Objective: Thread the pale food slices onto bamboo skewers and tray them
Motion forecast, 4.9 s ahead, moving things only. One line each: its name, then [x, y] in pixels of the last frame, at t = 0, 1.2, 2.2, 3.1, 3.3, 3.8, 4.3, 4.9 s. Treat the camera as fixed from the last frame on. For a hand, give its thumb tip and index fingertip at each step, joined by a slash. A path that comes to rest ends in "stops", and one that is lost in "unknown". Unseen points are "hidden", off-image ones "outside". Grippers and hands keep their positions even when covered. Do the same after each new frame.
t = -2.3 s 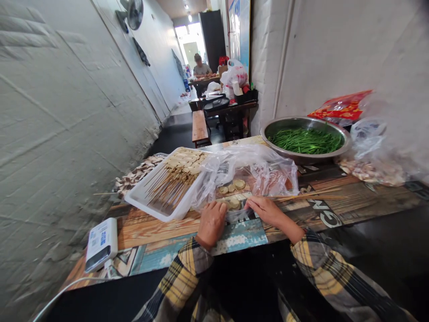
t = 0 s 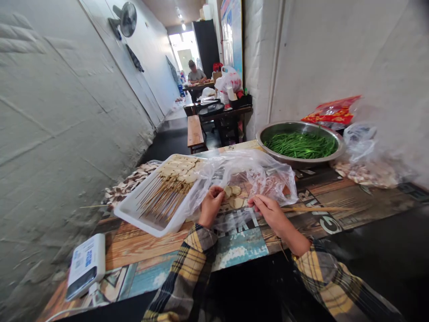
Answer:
bamboo skewer: [271, 228] [265, 224] [250, 229] stops
left hand: [225, 192]/[224, 192] [224, 195]/[227, 197] [232, 197]/[231, 199] stops
right hand: [253, 198]/[248, 204] [245, 193]/[244, 197] [230, 200]/[236, 200] [241, 217]/[234, 212] [241, 216]/[234, 210] [241, 214]/[233, 209] [241, 215]/[233, 211] [240, 216]/[234, 215]

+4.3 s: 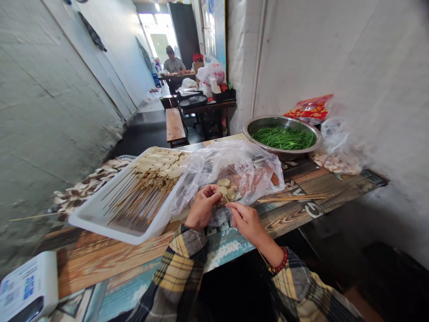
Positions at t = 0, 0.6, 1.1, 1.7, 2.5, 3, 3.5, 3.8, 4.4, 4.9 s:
bamboo skewer: [243, 223] [244, 226] [245, 227] [244, 226] [241, 222] [242, 228] [244, 222] [258, 222] [258, 220] [253, 222]
pale round food slice: [221, 192] [220, 194] [222, 196] [225, 194] [227, 194] [222, 189] [234, 197] [246, 196] [247, 195] [241, 203]
left hand: [224, 193]/[221, 192] [222, 192]/[219, 194] [225, 192]/[222, 194] [225, 191]/[220, 192] [228, 192]/[231, 193] [220, 187]/[223, 190] [235, 195]/[236, 202] [225, 189]/[225, 190] [232, 197]/[233, 194] [226, 187]/[223, 189]
right hand: [232, 209]/[224, 207] [232, 211]/[225, 210] [232, 209]/[226, 208] [231, 207]/[226, 210] [229, 203]/[224, 207] [233, 214]/[228, 217] [236, 206]/[230, 210] [249, 205]/[243, 209] [251, 206]/[245, 210] [246, 212]/[240, 215]

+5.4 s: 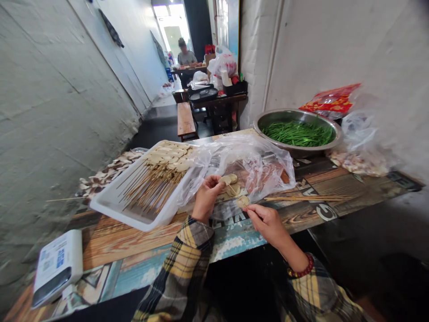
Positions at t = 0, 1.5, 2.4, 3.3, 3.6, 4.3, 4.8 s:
pale round food slice: [226, 180] [227, 181] [228, 183] [229, 181] [235, 184] [229, 181] [237, 188]
left hand: [227, 182]/[223, 182] [226, 182]/[223, 182] [229, 184]/[227, 186] [230, 183]/[226, 184] [236, 186]/[233, 186] [231, 181]/[236, 182] [239, 185]/[244, 193]

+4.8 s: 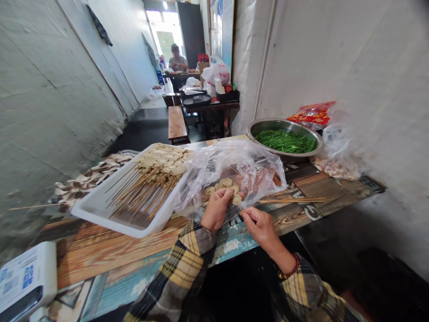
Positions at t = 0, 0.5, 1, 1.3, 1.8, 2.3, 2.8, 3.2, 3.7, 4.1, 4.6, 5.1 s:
bamboo skewer: [247, 220] [250, 220] [251, 218] [250, 219] [256, 215] stops
pale round food slice: [237, 199] [241, 201] [244, 199] [243, 199] [251, 196] stops
pale round food slice: [234, 191] [238, 194] [237, 192] [237, 193] [248, 188] stops
left hand: [236, 188]/[240, 196] [241, 191]/[244, 199] [245, 196]/[245, 196] [245, 197]/[244, 198] [232, 187]/[232, 186] [230, 196]/[231, 193] [228, 192]/[230, 191] [229, 192]/[231, 192] [232, 190]/[232, 194] [231, 191]/[232, 194] [232, 196]/[231, 190] [230, 194]/[230, 194]
right hand: [243, 213]/[242, 220] [245, 212]/[243, 220] [246, 208]/[243, 215] [246, 209]/[244, 218] [253, 206]/[248, 211] [256, 204]/[250, 207] stops

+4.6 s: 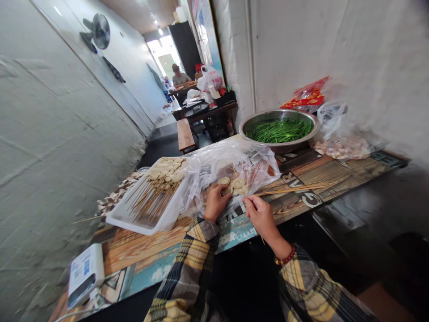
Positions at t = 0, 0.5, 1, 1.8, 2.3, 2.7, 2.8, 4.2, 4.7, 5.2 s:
bamboo skewer: [249, 207] [248, 207] [249, 207] [245, 212] stops
pale round food slice: [242, 190] [242, 190] [242, 190] [237, 202] stops
pale round food slice: [239, 182] [238, 184] [238, 184] [231, 197] stops
pale round food slice: [225, 191] [224, 189] [219, 186] [217, 185] stops
left hand: [229, 194]/[228, 189] [228, 192]/[228, 192] [224, 188]/[221, 190] [216, 185]/[216, 184] [216, 186]/[214, 181] [213, 185]/[212, 184] stops
right hand: [245, 200]/[242, 204] [245, 200]/[242, 204] [245, 200]/[242, 205] [241, 211]/[240, 214] stops

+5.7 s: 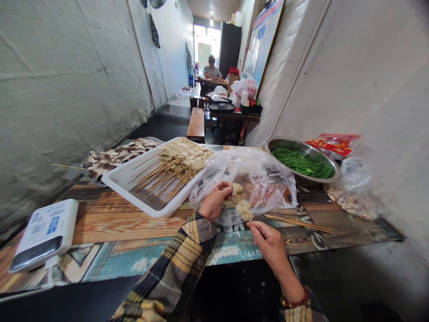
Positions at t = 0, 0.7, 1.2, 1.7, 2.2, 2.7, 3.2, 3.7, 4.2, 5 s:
bamboo skewer: [254, 230] [254, 229] [256, 229] [254, 228] [255, 229] [255, 228] [268, 226] [264, 226] [261, 226] [249, 221]
pale round food slice: [247, 216] [248, 215] [249, 212] [247, 211] [247, 210] [249, 210] [266, 206] [261, 206] [256, 208] [244, 204]
pale round food slice: [243, 207] [244, 207] [245, 205] [243, 204] [244, 203] [246, 204] [265, 198] [260, 197] [254, 199] [243, 197]
pale round food slice: [236, 189] [237, 189] [242, 194] [241, 192] [242, 194] [244, 196] [264, 189] [259, 189] [251, 191] [241, 190]
left hand: [235, 188]/[233, 188] [236, 190]/[235, 190] [241, 193]/[239, 189] [246, 193]/[246, 195] [247, 192]/[246, 199] [249, 194]/[248, 201] [236, 190]/[237, 191] [235, 199]/[238, 199] [236, 190]/[235, 188] [245, 187]/[247, 190]
right hand: [252, 227]/[246, 227] [252, 225]/[246, 227] [252, 223]/[247, 225] [251, 223]/[246, 225] [252, 224]/[248, 232] [253, 224]/[249, 230] [267, 219]/[260, 219] [264, 219]/[257, 221] [259, 220]/[254, 222] [248, 219]/[243, 223]

